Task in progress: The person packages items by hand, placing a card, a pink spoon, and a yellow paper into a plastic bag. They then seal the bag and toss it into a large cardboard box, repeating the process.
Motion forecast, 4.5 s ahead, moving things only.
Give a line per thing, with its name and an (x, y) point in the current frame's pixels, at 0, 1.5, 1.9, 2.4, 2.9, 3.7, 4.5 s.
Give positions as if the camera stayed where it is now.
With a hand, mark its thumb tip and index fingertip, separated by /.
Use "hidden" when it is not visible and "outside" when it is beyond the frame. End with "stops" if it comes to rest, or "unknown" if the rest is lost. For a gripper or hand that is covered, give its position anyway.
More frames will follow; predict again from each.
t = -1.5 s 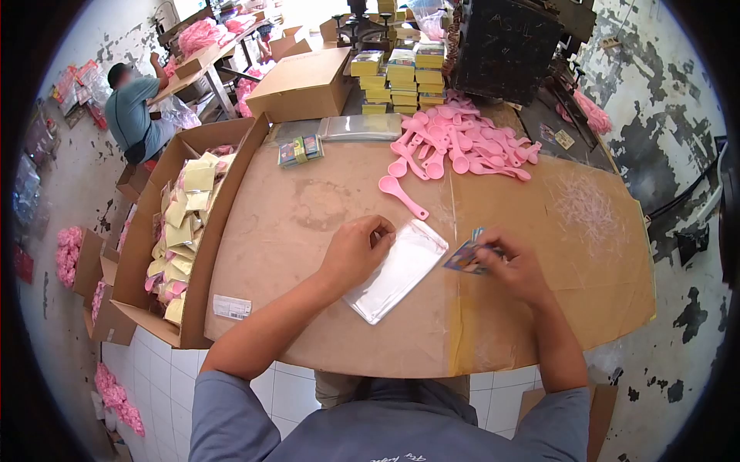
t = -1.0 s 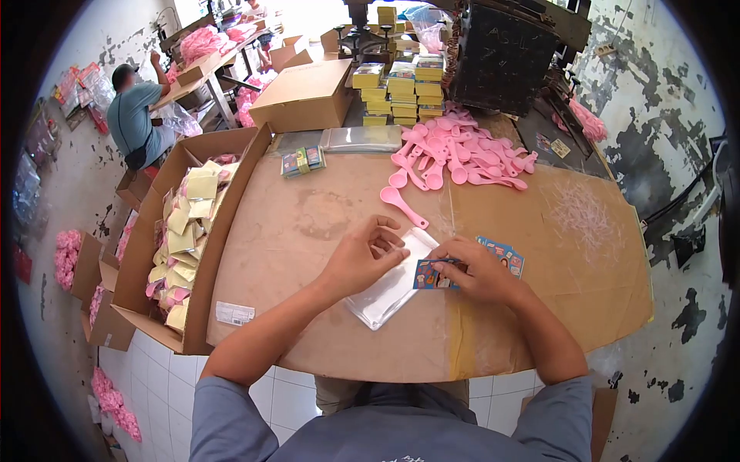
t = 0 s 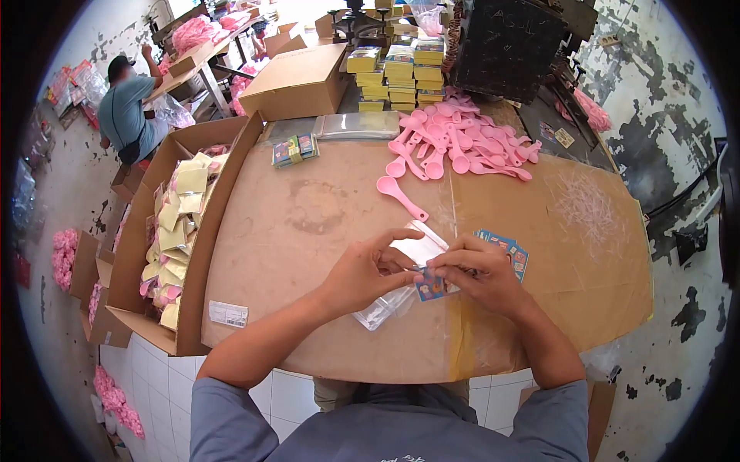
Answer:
blue picture card with yellow back: (435, 281) (387, 275) (387, 289) (387, 311) (390, 313) (396, 315) (404, 308)
clear plastic bag: (395, 295) (390, 277) (394, 287) (399, 298) (427, 274) (401, 303) (407, 293)
pink plastic spoon: (400, 196) (443, 240) (435, 263) (395, 297) (435, 281) hidden hidden
left hand: (418, 281)/(418, 238) (406, 264)/(409, 229) (413, 277)/(417, 255) (412, 286)/(430, 272) (419, 311)/(440, 264) (415, 288)/(423, 248) (415, 264)/(423, 257)
right hand: (441, 276)/(433, 258) (461, 235)/(452, 230) (451, 252)/(443, 247) (456, 266)/(418, 241) (446, 268)/(447, 259) (441, 242)/(446, 235) (593, 217)/(598, 187)

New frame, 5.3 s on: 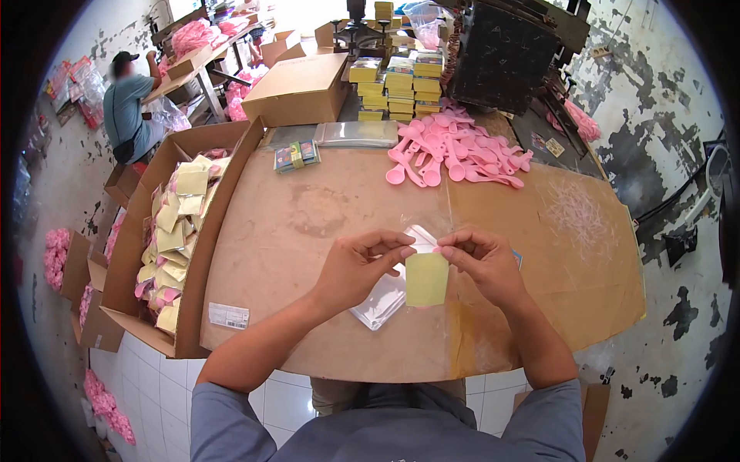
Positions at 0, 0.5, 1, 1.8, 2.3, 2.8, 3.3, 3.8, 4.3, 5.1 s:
blue picture card with yellow back: (425, 280) (426, 282) (422, 284) (227, 140) hidden hidden hidden hidden hidden hidden
clear plastic bag: (425, 275) (426, 281) (422, 284) (232, 137) hidden hidden hidden hidden hidden hidden
blue picture card with yellow back: (495, 263) (495, 263) (495, 263) (495, 263) (499, 259) (458, 254) (444, 253) (447, 253) (408, 278) (385, 285)
clear plastic bag: hidden hidden hidden (396, 277) (396, 277) (383, 277) (390, 275) (387, 282) (394, 287) (381, 290)
left hand: (407, 252)/(412, 244) (398, 255)/(413, 249) (405, 255)/(406, 249) (254, 158)/(272, 146) (398, 261)/(390, 243) (397, 246)/(395, 218) (403, 250)/(405, 215) (409, 267)/(404, 226) (414, 274)/(416, 236) (402, 270)/(407, 252)
right hand: (445, 253)/(439, 244) (453, 259)/(445, 253) (446, 260)/(438, 251) (479, 234)/(478, 214) (507, 259)/(507, 247) (463, 246)/(464, 241) (452, 252)/(448, 232) (459, 249)/(456, 226) (436, 268)/(432, 257) (429, 129)/(439, 112)

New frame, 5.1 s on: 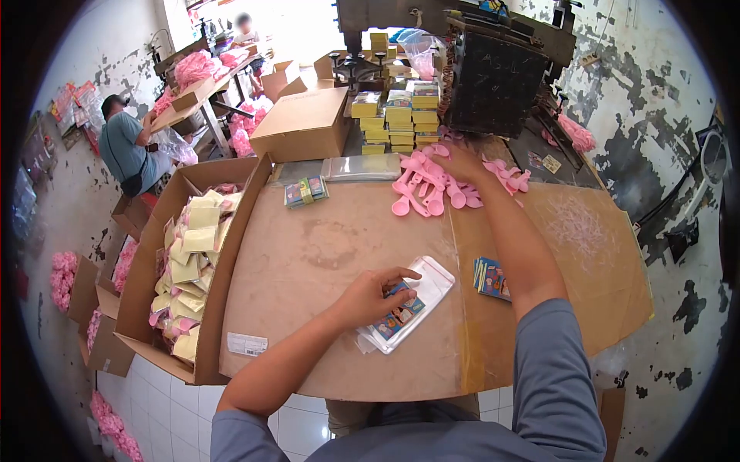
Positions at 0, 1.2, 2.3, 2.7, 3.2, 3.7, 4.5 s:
blue picture card with yellow back: (397, 311) (396, 316) (398, 305) (404, 314) (401, 326) (394, 328) (422, 326)
clear plastic bag: (393, 315) (393, 320) (398, 307) (404, 315) (402, 324) (404, 319) (421, 317)
pink plastic spoon: hidden (444, 219) (447, 273) (441, 272) (432, 290) (404, 323) hidden
left hand: (411, 296)/(415, 279) (415, 299)/(419, 286) (412, 286)/(416, 263) (414, 293)/(420, 273) (422, 296)/(427, 283) (420, 297)/(433, 284) (420, 298)/(432, 275)
right hand: (429, 159)/(438, 141) (457, 213)/(466, 202) (476, 264)/(470, 259) (468, 260)/(468, 247) (451, 271)/(454, 258) (447, 288)/(441, 261) (438, 279)/(435, 266)

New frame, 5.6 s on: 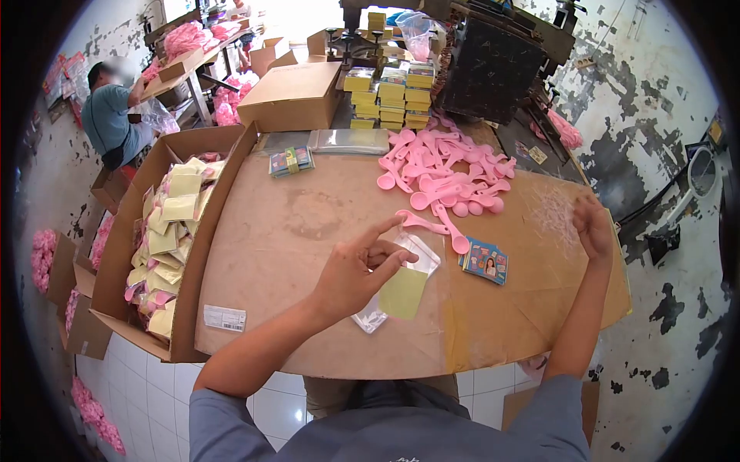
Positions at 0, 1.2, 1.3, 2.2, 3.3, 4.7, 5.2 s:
blue picture card with yellow back: (402, 292) (413, 278) (414, 280) (412, 275) hidden hidden hidden
blue picture card with yellow back: (487, 262) (487, 262) (487, 262) (487, 262) (487, 260) (438, 270) (402, 280)
clear plastic bag: hidden hidden hidden hidden (392, 281) (392, 297) (390, 286)
left hand: (403, 256)/(403, 221) (401, 255)/(410, 247) (401, 256)/(411, 247) (398, 247)/(407, 240) (389, 264)/(381, 251) (413, 279)/(415, 252) (401, 259)/(404, 239)
right hand: (577, 213)/(576, 206) (439, 252)/(431, 245) (440, 252)/(432, 247) (429, 267)/(421, 248) (488, 254)/(490, 248) (441, 263)/(438, 239) (440, 231)/(438, 219)

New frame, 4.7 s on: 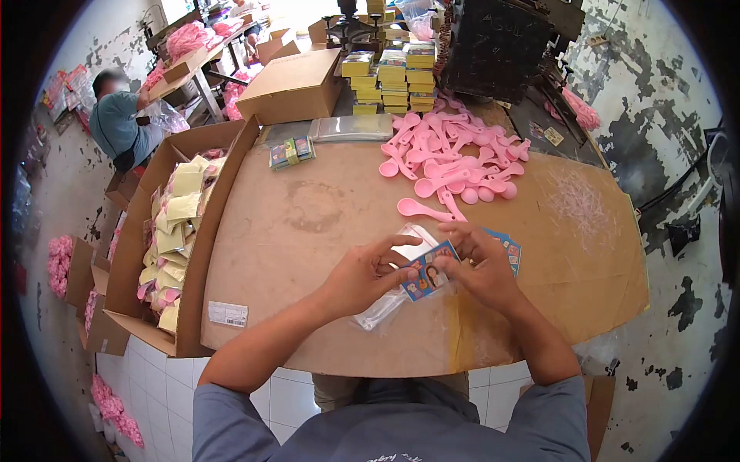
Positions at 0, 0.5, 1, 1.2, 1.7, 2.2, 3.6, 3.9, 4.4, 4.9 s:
blue picture card with yellow back: (429, 270) (391, 278) (386, 267) (389, 272) (392, 299) hidden (397, 282) (402, 286) (402, 285) (410, 277)
clear plastic bag: (391, 293) (389, 281) (384, 273) (388, 276) (395, 287) (416, 263) (397, 274) (402, 280) (403, 279) (410, 274)
pink plastic spoon: (423, 210) (422, 211) (446, 223) (434, 241) (395, 284) (426, 270) hidden hidden hidden hidden
left hand: (412, 274)/(415, 245) (399, 252)/(403, 231) (391, 243)/(395, 225) (397, 248)/(404, 236) (405, 263)/(418, 258) (409, 291)/(425, 258) (387, 232)/(397, 234) (390, 236)/(400, 239) (392, 239)/(398, 240) (396, 246)/(403, 231)
right hand: (442, 257)/(439, 230) (444, 221)/(442, 208) (465, 220)/(458, 215) (454, 236)/(446, 230) (442, 256)/(416, 227) (438, 255)/(438, 243) (587, 213)/(591, 188) (426, 264)/(425, 246) (423, 262)/(420, 255) (429, 252)/(424, 245)

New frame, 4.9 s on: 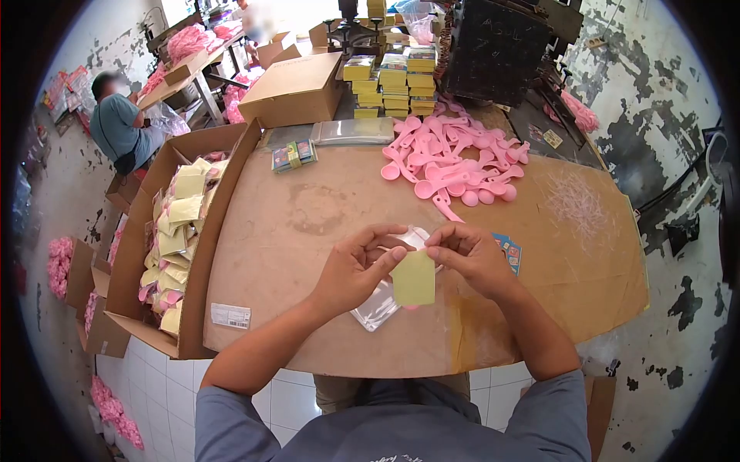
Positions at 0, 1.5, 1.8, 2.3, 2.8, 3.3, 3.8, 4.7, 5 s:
blue picture card with yellow back: (413, 278) (409, 254) (232, 152) hidden hidden hidden hidden hidden hidden
clear plastic bag: (413, 275) (409, 254) (237, 150) hidden hidden hidden hidden hidden hidden
blue picture card with yellow back: (504, 252) (504, 252) (504, 252) (499, 255) (433, 271) (439, 253) (448, 238) (394, 281) (389, 277)
left hand: (399, 248)/(405, 233) (399, 255)/(402, 241) (241, 171)/(268, 156) (392, 254)/(387, 242) (386, 247)/(385, 244) (389, 243)/(397, 241) (401, 255)/(402, 257) (406, 264)/(407, 263) (401, 251)/(404, 251)
right hand: (431, 253)/(426, 247) (433, 257)/(426, 234) (491, 223)/(488, 204) (502, 243)/(505, 235) (437, 267)/(434, 256) (449, 254)/(443, 235) (462, 241)/(462, 222) (436, 257)/(430, 250) (446, 219)/(445, 203)

